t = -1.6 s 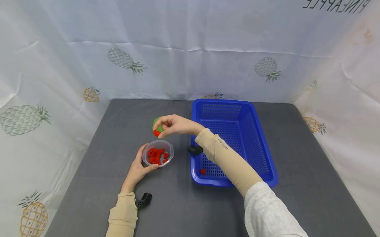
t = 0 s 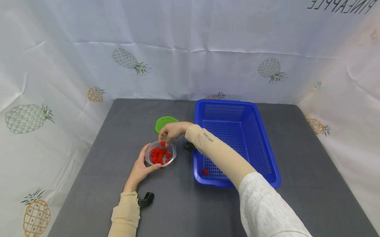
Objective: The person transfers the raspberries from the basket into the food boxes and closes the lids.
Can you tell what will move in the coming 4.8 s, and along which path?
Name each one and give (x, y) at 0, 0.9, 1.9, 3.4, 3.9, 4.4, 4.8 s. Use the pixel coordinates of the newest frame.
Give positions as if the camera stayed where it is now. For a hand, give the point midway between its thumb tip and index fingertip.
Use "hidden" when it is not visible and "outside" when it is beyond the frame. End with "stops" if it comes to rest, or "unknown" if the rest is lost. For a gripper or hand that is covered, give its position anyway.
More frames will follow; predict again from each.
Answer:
right hand: (162, 146) (157, 143) (181, 131) (205, 165) (207, 172) (208, 175) (208, 177)

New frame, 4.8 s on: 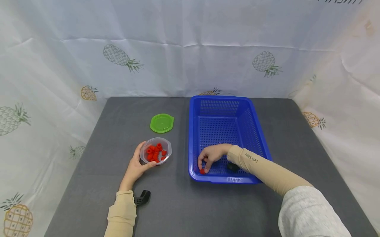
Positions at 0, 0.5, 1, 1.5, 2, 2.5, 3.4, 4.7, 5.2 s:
red raspberry: (202, 172) (203, 173) (203, 170) (204, 169) (202, 153) (198, 142) (161, 141) (152, 145) (153, 147)
right hand: (203, 173) (203, 175) (205, 172) (205, 170) (203, 153) (200, 141) (162, 142) (149, 144) (153, 147)

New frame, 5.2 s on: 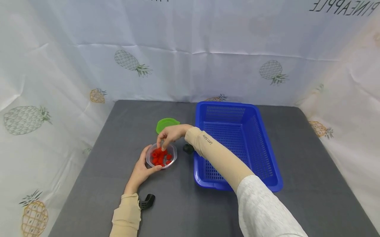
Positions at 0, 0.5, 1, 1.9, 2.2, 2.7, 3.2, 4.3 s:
green plastic lid: (167, 126) (167, 126) (167, 126) (167, 126) (167, 126) (167, 126) (159, 126) (158, 148)
left hand: (154, 157) (152, 155) (150, 153) (138, 115) (141, 115) (141, 115) (142, 121) (145, 145)
right hand: (159, 150) (158, 153) (152, 139) (172, 109) (180, 110) (181, 112) (175, 110) (168, 140)

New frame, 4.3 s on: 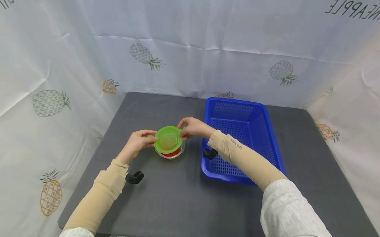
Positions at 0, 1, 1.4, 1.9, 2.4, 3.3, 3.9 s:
left hand: (155, 136) (159, 141) (159, 140) (160, 139) (160, 139) (160, 138) (157, 127)
right hand: (178, 133) (180, 143) (179, 144) (180, 145) (180, 145) (179, 142) (199, 125)

